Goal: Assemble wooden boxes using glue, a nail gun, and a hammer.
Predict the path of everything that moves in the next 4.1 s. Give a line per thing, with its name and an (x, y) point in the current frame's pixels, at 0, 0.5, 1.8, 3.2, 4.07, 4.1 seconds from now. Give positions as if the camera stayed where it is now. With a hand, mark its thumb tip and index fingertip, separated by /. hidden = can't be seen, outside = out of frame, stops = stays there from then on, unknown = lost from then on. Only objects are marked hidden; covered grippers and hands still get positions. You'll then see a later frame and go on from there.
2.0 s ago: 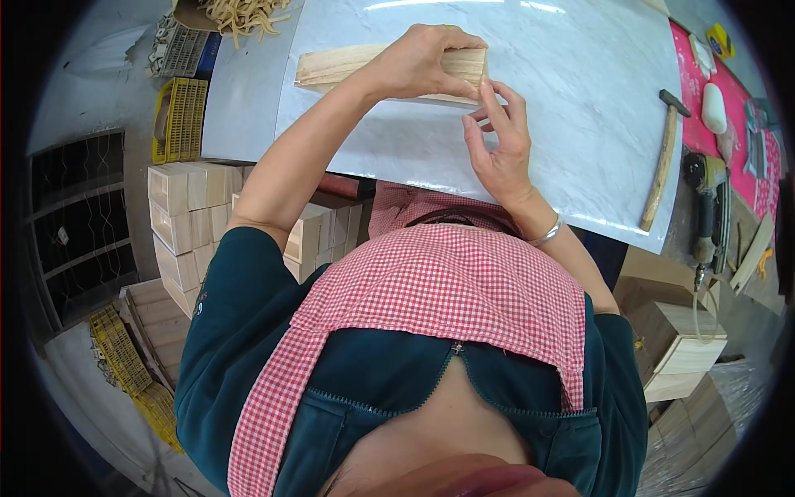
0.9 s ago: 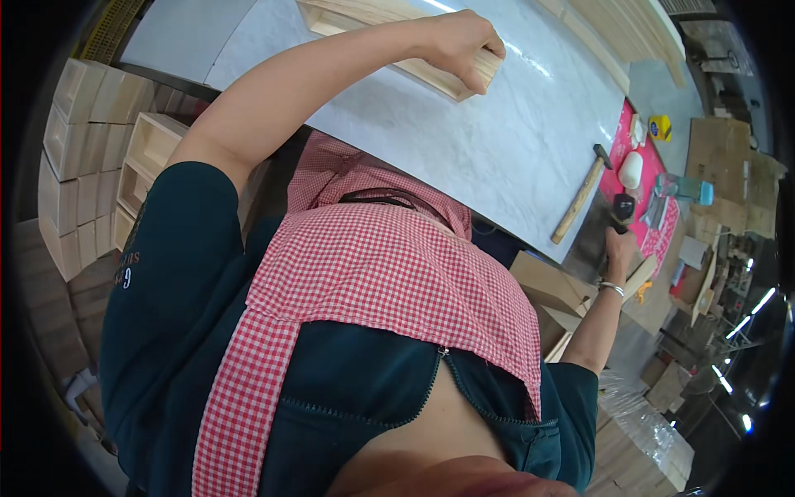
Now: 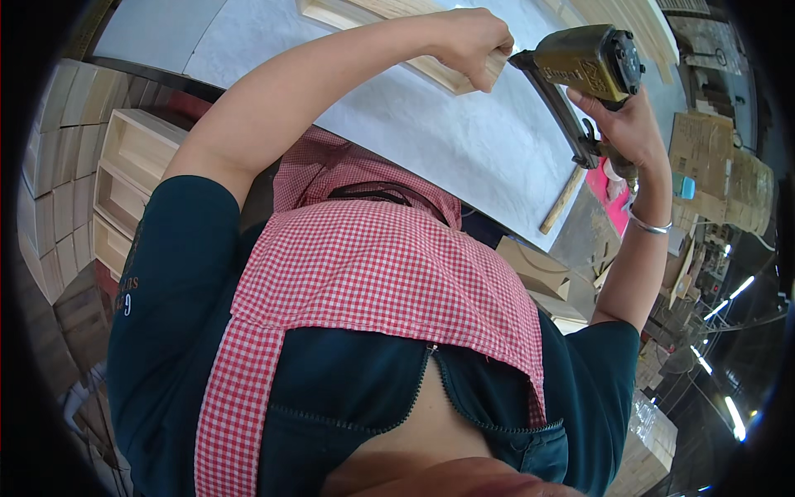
rectangular wooden box frame: (404, 35) (402, 34) (404, 17) (454, 43) (445, 50) (446, 52)
pneumatic nail gun: (586, 84) (580, 75) (587, 120) (595, 234) stops
white glue bottle with red nozzle: (616, 164) (616, 164) (616, 164) (616, 164) (615, 119) (599, 112)
left hand: (487, 82)/(487, 59) (488, 84)/(485, 62) (474, 88)/(493, 62) (464, 78)/(449, 71) (453, 103)/(474, 87) (453, 101)/(476, 85)
right hand: (572, 95)/(578, 77) (567, 90)/(574, 69) (577, 136)/(591, 111) (588, 187)/(591, 189) (616, 125)/(620, 127) (600, 112)/(606, 113)

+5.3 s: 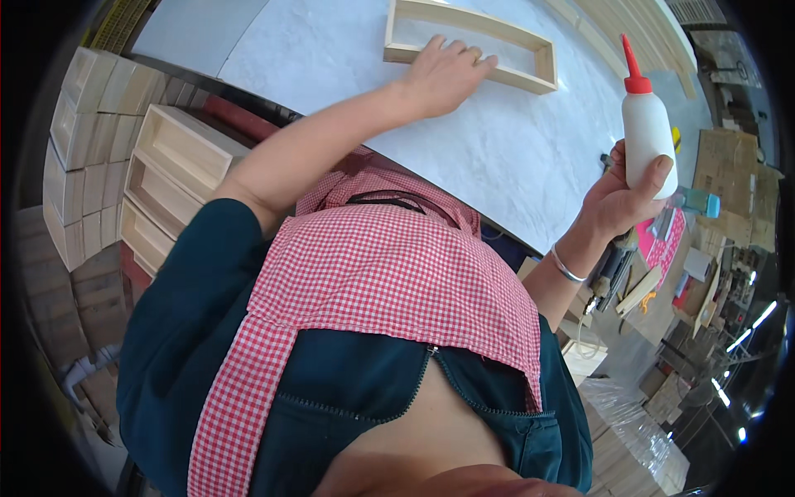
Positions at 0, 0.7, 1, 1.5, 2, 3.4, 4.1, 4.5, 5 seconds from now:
rectangular wooden box frame: (472, 47) (467, 74) stops
white glue bottle with red nozzle: (647, 137) (468, 76) (463, 70) (468, 39) (506, 49) (604, 136) (526, 116) (467, 84) (540, 124)
left hand: (473, 72)/(491, 58) (456, 143)/(465, 113) stops
right hand: (669, 158)/(665, 146) (466, 81)/(498, 57) (461, 73)/(492, 53) (461, 38)/(498, 28) (503, 43)/(531, 44) (605, 130)/(623, 140) (535, 112)/(553, 109) (467, 79)/(496, 75) (542, 116)/(566, 118)

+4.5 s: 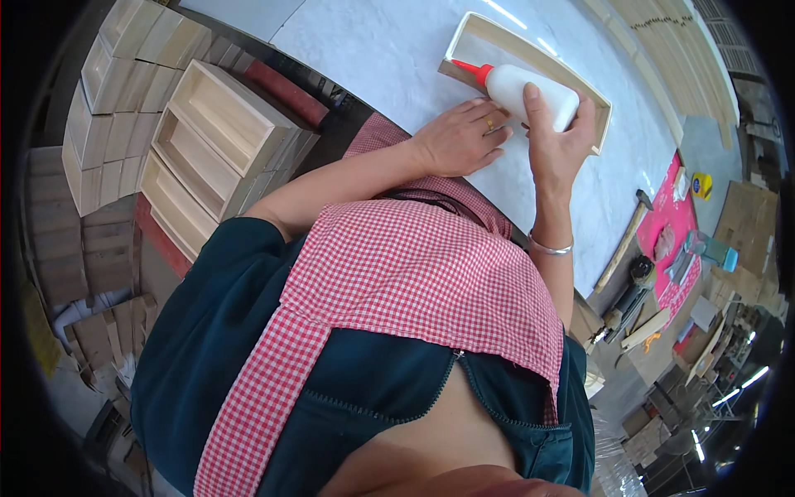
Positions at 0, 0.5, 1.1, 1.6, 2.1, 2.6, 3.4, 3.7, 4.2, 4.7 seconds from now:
white glue bottle with red nozzle: (529, 96) (592, 149) (635, 202) (658, 204) (672, 211) (669, 220) stops
wide wooden panel: hidden hidden hidden hidden hidden (562, 381) (514, 443) (681, 295) (519, 102) (506, 98)
left hand: (496, 149)/(503, 131) (497, 147)/(501, 132) (494, 147)/(501, 132) (486, 149)/(502, 136) (511, 100)/(537, 87) (483, 110)/(492, 102) (491, 113)/(511, 85) (442, 69)/(440, 34) (427, 72)/(420, 55) (424, 66)/(419, 56)
right hand: (529, 91)/(556, 91) (594, 142)/(615, 147) (639, 194)/(650, 205) (658, 206)/(664, 221) (662, 205)/(665, 216) (588, 396)/(586, 404) (511, 418)/(498, 429) (630, 331)/(651, 338) (569, 174)/(590, 125) (561, 169)/(571, 126)

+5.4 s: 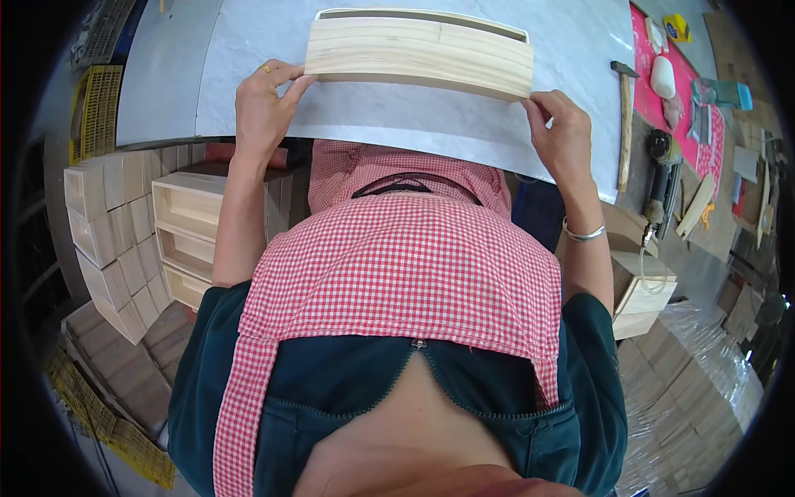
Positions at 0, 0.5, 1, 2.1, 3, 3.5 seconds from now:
wide wooden panel: (420, 55) (440, 59) (433, 51) stops
narrow wooden strip: (697, 205) (697, 205) (693, 207) (436, 6) stops
left hand: (307, 79)/(302, 71) (307, 89)/(303, 75) (251, 103)/(242, 88) (327, 8)/(331, 3) (344, 8)/(345, 1) (338, 5)/(337, 2)
right hand: (530, 106)/(531, 103) (545, 106)/(548, 101) (671, 229)/(670, 237) (547, 26)/(545, 15) (540, 28)/(538, 23) (541, 22)/(535, 17)

